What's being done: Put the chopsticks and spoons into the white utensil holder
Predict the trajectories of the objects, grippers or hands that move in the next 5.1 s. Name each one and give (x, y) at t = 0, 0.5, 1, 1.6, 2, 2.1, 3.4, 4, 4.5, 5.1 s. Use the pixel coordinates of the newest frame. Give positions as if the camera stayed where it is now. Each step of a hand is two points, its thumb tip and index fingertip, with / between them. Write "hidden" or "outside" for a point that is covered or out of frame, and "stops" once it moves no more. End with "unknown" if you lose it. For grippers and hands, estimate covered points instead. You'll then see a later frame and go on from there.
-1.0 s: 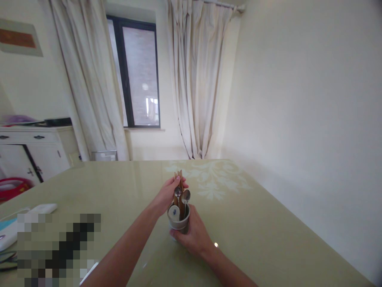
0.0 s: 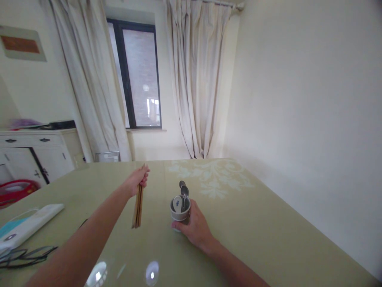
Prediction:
white utensil holder: (180, 214) (174, 211) (168, 208) (168, 208) (168, 208) (168, 208) (160, 208) (158, 208) (158, 208) (157, 202)
bundle of wooden chopsticks: (139, 199) (145, 220) (136, 220) stops
white ceramic spoon: (177, 204) (171, 201) (165, 197) (166, 187) (145, 168) (149, 171) (132, 204) stops
metal spoons: (184, 195) (177, 192) (169, 190) (171, 184) (173, 168) (166, 171) (133, 197) (130, 214) stops
left hand: (150, 163)/(148, 170) (158, 191)/(158, 192) (169, 192)/(170, 193) (167, 178)/(168, 180) (157, 159)/(156, 162) (163, 162)/(163, 165) (142, 203)/(139, 210) (133, 203)/(134, 198) (140, 197)/(142, 197) (163, 203)/(155, 189)

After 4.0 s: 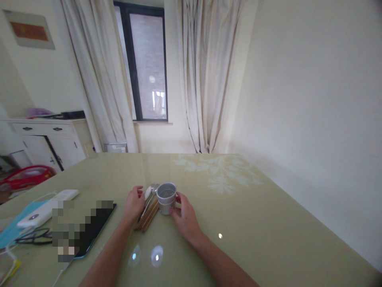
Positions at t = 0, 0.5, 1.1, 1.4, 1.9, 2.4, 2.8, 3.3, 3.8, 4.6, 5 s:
white utensil holder: (167, 199) (166, 199) (166, 193) (161, 190) (161, 193) (161, 193) (161, 193) (161, 193) (161, 193) (200, 205) (216, 197)
left hand: (142, 192)/(143, 188) (149, 188)/(151, 188) (171, 195)/(164, 181) (167, 192)/(156, 178) (213, 207)/(213, 210) (203, 209)/(213, 226) (202, 211)/(207, 236) (195, 205)/(213, 228) (189, 197)/(196, 206) (201, 210)/(190, 187) (159, 196)/(159, 195)
right hand: (171, 211)/(173, 193) (175, 206)/(179, 192) (191, 201)/(199, 211) (194, 200)/(205, 210) (208, 198)/(195, 211) (192, 222)/(186, 256) (178, 235)/(176, 227) (190, 234)/(185, 263) (196, 208)/(190, 241) (195, 213)/(200, 186) (209, 201)/(215, 184)

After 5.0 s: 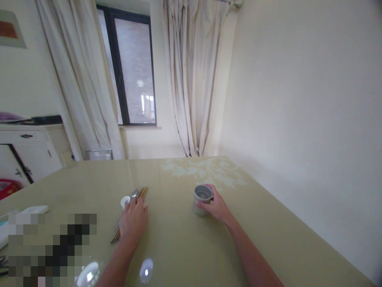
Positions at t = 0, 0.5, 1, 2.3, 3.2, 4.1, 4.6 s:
white utensil holder: (203, 200) (200, 203) (200, 203) (199, 204) (199, 206) (188, 212) (193, 217)
bundle of wooden chopsticks: (138, 201) (138, 201) (138, 201) (146, 210) stops
wooden chopstick: hidden hidden hidden hidden hidden (172, 192) (195, 200)
left hand: (145, 204)/(145, 203) (139, 207)/(137, 207) (138, 207)/(137, 210) (151, 207)/(150, 208) (152, 208)/(152, 209) (169, 198)/(169, 202) (183, 212)/(182, 204)
right hand: (196, 205)/(202, 187) (199, 207)/(200, 186) (200, 202)/(199, 188) (200, 205)/(197, 192) (200, 206)/(197, 195) (182, 220)/(185, 200) (193, 200)/(189, 200)

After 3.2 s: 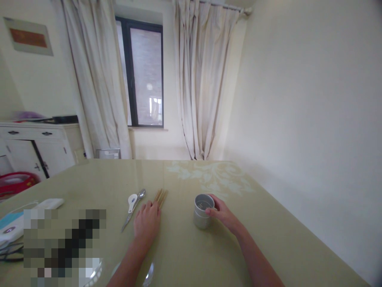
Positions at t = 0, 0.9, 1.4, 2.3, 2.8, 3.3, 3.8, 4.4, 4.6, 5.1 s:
white utensil holder: (204, 211) (193, 217) (198, 223) stops
wooden chopstick: hidden (179, 195) (204, 203) (203, 192) (200, 197) stops
wooden chopstick: hidden hidden hidden hidden hidden hidden (175, 196) (224, 178) (218, 187) (206, 196)
left hand: (156, 210)/(156, 211) (174, 201)/(173, 205) (187, 216)/(187, 208) (180, 208)/(183, 205) (154, 208)/(153, 208) (156, 208)/(154, 211) (169, 204)/(170, 201) (161, 203)/(161, 205) (153, 207)/(152, 210) (154, 209)/(152, 212)
right hand: (205, 211)/(201, 200) (186, 224)/(190, 204) (199, 204)/(194, 204) (195, 187)/(199, 192) (195, 192)/(197, 197) (192, 195)/(195, 197) (201, 180)/(207, 182) (224, 160)/(221, 169) (212, 170)/(213, 178) (201, 183)/(202, 191)

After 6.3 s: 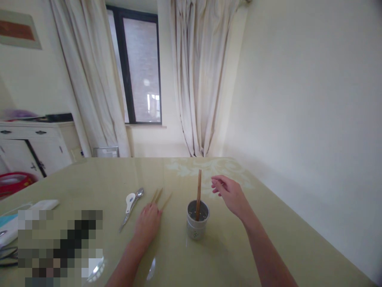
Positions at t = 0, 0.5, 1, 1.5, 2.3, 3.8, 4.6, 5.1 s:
wooden chopstick: (163, 207) (202, 203) (227, 189) (206, 195) (203, 195) stops
wooden chopstick: hidden hidden hidden hidden (158, 202) (213, 190) (203, 196) (203, 196)
wooden chopstick: hidden hidden hidden hidden hidden hidden (166, 196) (202, 207)
left hand: (158, 210)/(158, 214) (188, 216)/(193, 213) (156, 201)/(158, 200) (153, 207)/(152, 209) (154, 203)/(152, 208) (148, 207)/(148, 209) (165, 197)/(166, 197) (189, 221)/(197, 212)
right hand: (211, 180)/(209, 183) (199, 206)/(193, 202) (230, 185)/(223, 179) (204, 193)/(203, 189) (202, 194)/(200, 193) (212, 192)/(209, 191) (206, 194)/(203, 198) (201, 211)/(195, 208)

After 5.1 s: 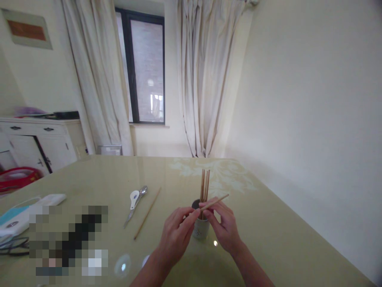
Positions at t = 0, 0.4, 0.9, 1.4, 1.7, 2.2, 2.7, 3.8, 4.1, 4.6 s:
wooden chopstick: (206, 206) (247, 190) (221, 192) (213, 195) (212, 195) (212, 195) (209, 195) stops
wooden chopstick: (147, 214) (147, 214) (147, 214) (147, 214) (161, 201) (168, 196) (171, 198) (230, 197) (237, 194) (219, 197)
left hand: (193, 220)/(201, 211) (171, 201)/(177, 194) (152, 203)/(153, 206) (153, 203)/(153, 208) (160, 199)/(160, 202) (167, 198)/(169, 196) (170, 197)/(172, 197) (183, 209)/(189, 203) (148, 201)/(151, 198) (137, 203)/(136, 205)
right hand: (205, 210)/(199, 207) (251, 187)/(247, 189) (223, 189)/(222, 190) (215, 192)/(211, 191) (213, 193)/(209, 191) (212, 193)/(209, 192) (208, 195)/(207, 197) (244, 191)/(237, 193) (247, 186)/(242, 186) (218, 187)/(217, 190)

